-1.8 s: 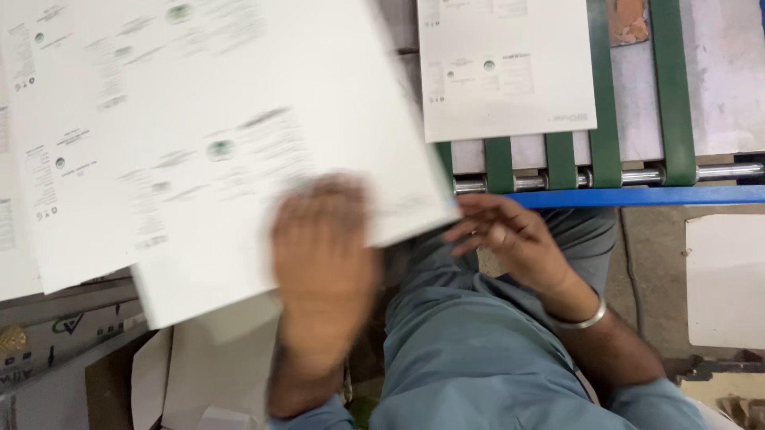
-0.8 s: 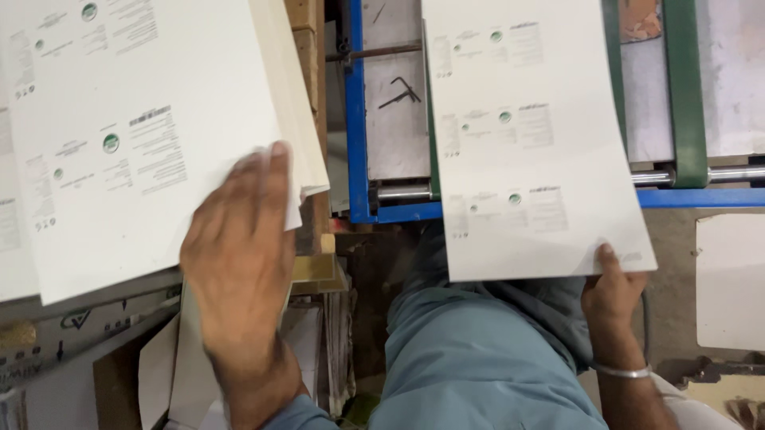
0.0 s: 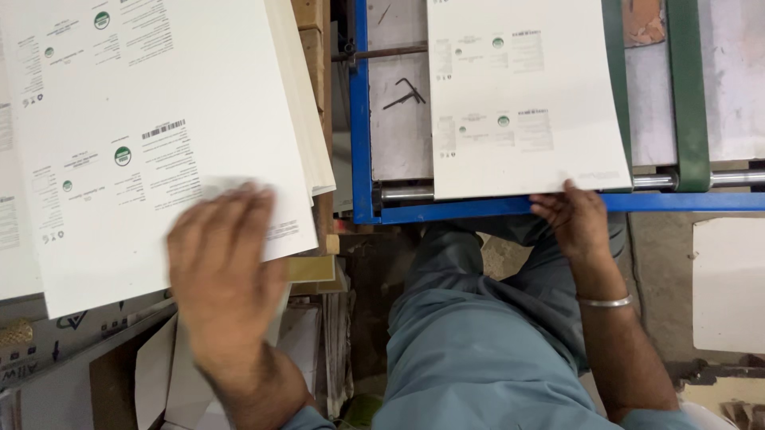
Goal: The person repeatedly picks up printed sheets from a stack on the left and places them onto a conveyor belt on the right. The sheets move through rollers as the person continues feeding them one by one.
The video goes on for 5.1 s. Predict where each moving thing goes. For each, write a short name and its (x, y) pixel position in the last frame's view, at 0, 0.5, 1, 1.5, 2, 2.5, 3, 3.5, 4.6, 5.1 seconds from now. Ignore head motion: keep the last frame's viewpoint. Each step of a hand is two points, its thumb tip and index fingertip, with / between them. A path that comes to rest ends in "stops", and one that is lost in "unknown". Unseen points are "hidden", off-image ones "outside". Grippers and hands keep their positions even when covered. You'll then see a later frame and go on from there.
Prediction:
white printed sheet: (526, 84) (516, 70) hidden hidden hidden hidden hidden hidden hidden hidden
white printed sheet: (155, 131) (288, 164) (520, 90) (527, 133) (525, 103) (509, 75) (509, 75) hidden hidden hidden
white printed sheet: hidden (79, 168) (79, 168) (160, 127) (157, 134) (144, 142) (380, 126) (542, 112) (507, 65) (507, 65)
white printed sheet: hidden hidden hidden hidden hidden hidden (129, 140) (159, 120) (152, 119) (291, 151)
left hand: (271, 243)/(258, 206) (444, 257)/(425, 211) (287, 208)/(263, 175) (256, 208)/(263, 203) (274, 205)/(271, 201) (215, 237)/(214, 198) (405, 262)/(366, 216) (263, 192)/(258, 177) (244, 206)/(236, 173) (475, 281)/(452, 227)
right hand: (569, 178)/(552, 180) (477, 225)/(453, 189) (602, 168)/(615, 150) (605, 254)/(607, 246) (598, 200)/(602, 187) (539, 202)/(520, 189) (536, 177)/(535, 149) (621, 218)/(634, 204) (547, 200)/(531, 194) (484, 202)/(464, 182)

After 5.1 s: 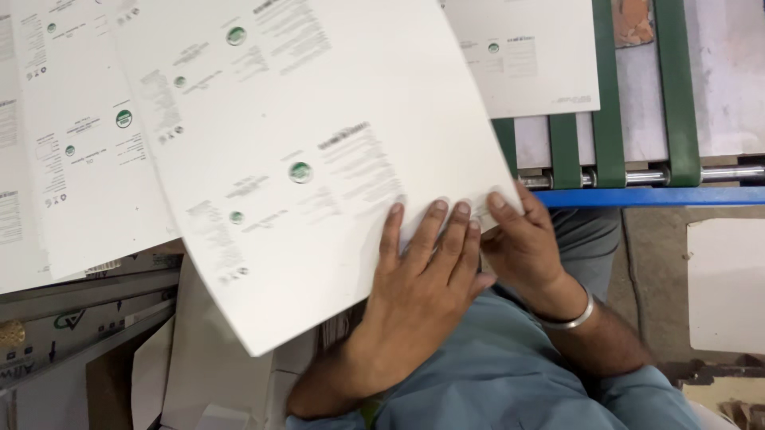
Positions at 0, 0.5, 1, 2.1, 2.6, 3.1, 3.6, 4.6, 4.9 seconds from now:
white printed sheet: (311, 137) (551, 99) (540, 134) (529, 56) (529, 56) hidden hidden hidden hidden
white printed sheet: (90, 143) (90, 143) (186, 72) (274, 116) (451, 107) (551, 115) (540, 101) (578, 28) (578, 28)
white printed sheet: hidden hidden hidden (70, 120) (70, 120) (173, 79) (174, 87) (324, 124) (479, 103)
left hand: (493, 279)/(472, 223) (288, 190)/(261, 139) (265, 172)/(271, 158) (380, 218)/(381, 194) (381, 238)/(337, 194) (277, 167)/(274, 155) (278, 179)/(278, 172) (489, 270)/(475, 218) (377, 239)/(340, 190)
right hand: (499, 200)/(479, 179) (651, 187)/(664, 173) (626, 264)/(629, 250) (527, 233)/(501, 192) (581, 169)/(585, 147) (621, 233)/(628, 222) (609, 210)/(619, 199) (499, 189)/(478, 185) (597, 165)/(598, 150)

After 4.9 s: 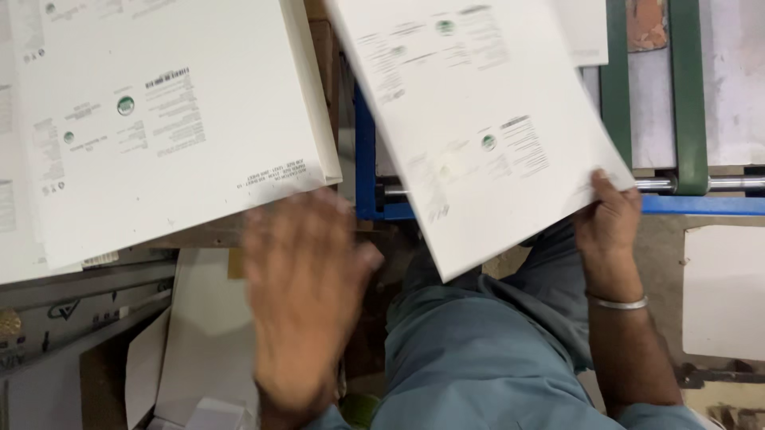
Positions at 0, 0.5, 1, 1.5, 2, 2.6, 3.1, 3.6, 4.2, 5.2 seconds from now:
white printed sheet: (472, 113) (539, 117) (544, 88) (534, 54) (534, 54) hidden hidden hidden hidden hidden
white printed sheet: (161, 107) (167, 92) (172, 99) (129, 121) (346, 116) (539, 104) (538, 117) (659, 112) (659, 112) hidden
white printed sheet: hidden hidden hidden hidden (115, 113) (166, 87) (172, 99) (142, 53) (370, 107) (526, 147)
left hand: (373, 247)/(336, 201) (276, 179)/(277, 172) (286, 178)/(284, 174) (215, 207)/(209, 167) (468, 276)/(451, 224) (279, 167)/(271, 151) (282, 163)/(278, 159) (255, 185)/(246, 159) (469, 305)/(456, 269) (240, 175)/(238, 165)
right hand: (598, 169)/(599, 154) (614, 247)/(616, 237) (616, 196)/(617, 184) (546, 186)/(529, 178) (501, 192)/(491, 166) (608, 227)/(614, 215) (600, 215)/(608, 205) (553, 234)/(538, 224) (524, 235)/(507, 215) (617, 263)/(623, 245)

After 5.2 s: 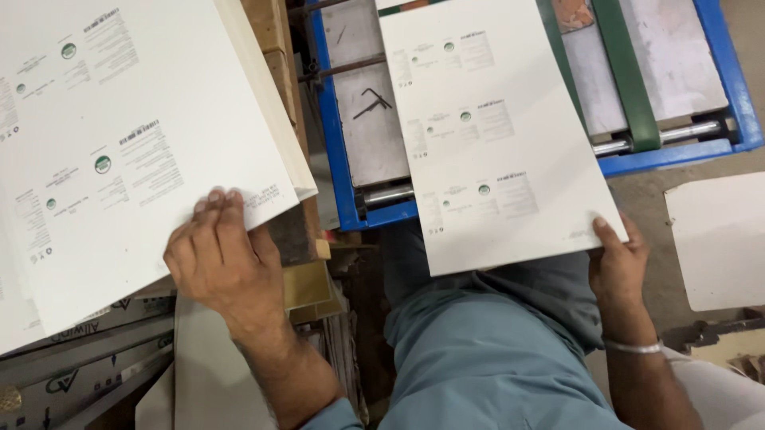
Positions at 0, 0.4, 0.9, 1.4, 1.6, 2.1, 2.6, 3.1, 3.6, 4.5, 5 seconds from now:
white printed sheet: (496, 131) (488, 89) (502, 14) (502, 14) (502, 14) (502, 14) hidden hidden hidden hidden hidden
white printed sheet: (132, 137) (131, 124) outside (438, 21) (511, 53) (511, 134) (495, 79) (467, 41) (467, 41) hidden hidden
white printed sheet: hidden hidden hidden (181, 42) (181, 42) (139, 68) (134, 90) (90, 114) (55, 191) (488, 93) (478, 60)
white printed sheet: hidden hidden hidden hidden hidden hidden hidden hidden hidden (95, 151) (112, 126)
left hand: (238, 206)/(234, 196) (231, 215)/(237, 203) (177, 206)/(168, 179) (387, 248)/(367, 211) (278, 196)/(248, 156) (234, 201)/(240, 193) (242, 209)/(249, 186) (180, 227)/(164, 196) (157, 238)/(131, 199) (230, 220)/(220, 198) (252, 213)/(231, 206)
right hand: (599, 223)/(602, 205) (574, 151)/(575, 141) (514, 178)/(500, 168) (523, 154)/(520, 139) (565, 150)/(564, 141) (577, 239)/(576, 228) (560, 166)/(564, 158) (519, 177)/(504, 172) (458, 190)/(432, 175) (572, 190)/(573, 177) (557, 143)/(560, 133)

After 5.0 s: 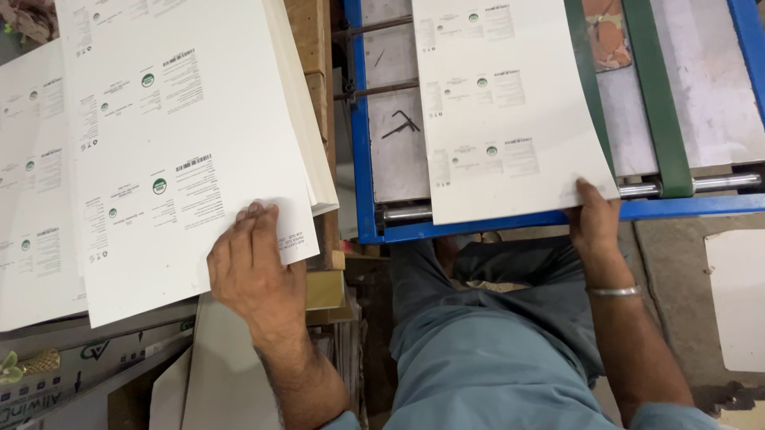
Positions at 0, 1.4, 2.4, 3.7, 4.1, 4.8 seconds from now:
white printed sheet: (185, 131) (524, 101) (508, 78) outside outside hidden
white printed sheet: hidden (179, 120) (181, 113) (520, 120) (519, 99) (463, 43)
white printed sheet: hidden hidden hidden (179, 100) (195, 72) (136, 116)
left hand: (286, 218)/(270, 209) (268, 205)/(264, 180) (269, 225)/(263, 196) (286, 194)/(281, 175) (275, 192)/(281, 172) (218, 209)/(209, 175)
right hand: (582, 179)/(586, 170) (623, 195)/(638, 181) (550, 194)/(540, 193) (603, 212)/(606, 201) (592, 233)/(596, 224) (525, 192)/(511, 187)

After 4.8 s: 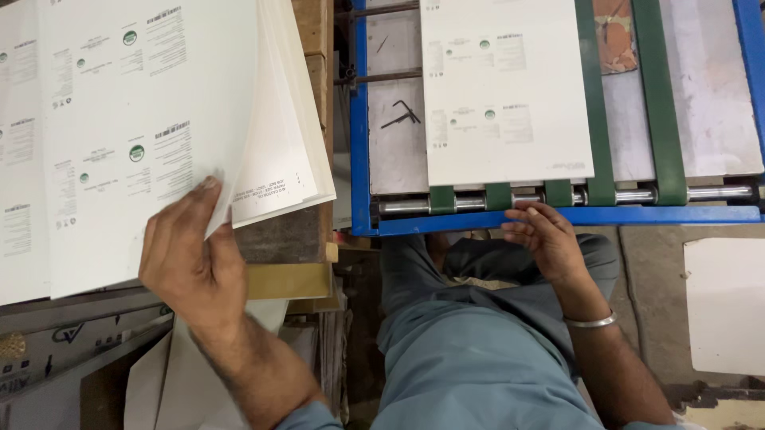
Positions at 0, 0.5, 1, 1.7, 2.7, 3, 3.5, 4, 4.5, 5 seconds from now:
white printed sheet: (149, 119) (374, 129) (535, 118) (530, 129) (558, 70) (558, 70) hidden hidden hidden hidden
white printed sheet: hidden (144, 124) (183, 114) (193, 117) (155, 55) (319, 110) (520, 111) (527, 134) (517, 96) (487, 94)
white printed sheet: hidden hidden hidden hidden hidden (190, 64) (190, 64) (232, 84) (203, 146) (113, 244)
left hand: (225, 214)/(218, 178) (455, 272)/(427, 223) (290, 190)/(284, 172) (281, 202)/(288, 177) (205, 168)/(201, 141) (395, 253)/(396, 209) (265, 198)/(235, 158) (252, 191)/(257, 174) (252, 201)/(252, 175) (216, 199)/(210, 176)
right hand: (532, 208)/(517, 201) (513, 203)/(502, 179) (606, 220)/(614, 207) (587, 213)/(595, 204) (505, 222)/(492, 209) (437, 263)/(420, 225) (586, 196)/(598, 181) (572, 229)/(587, 213) (556, 171)/(544, 168) (502, 193)/(484, 183)

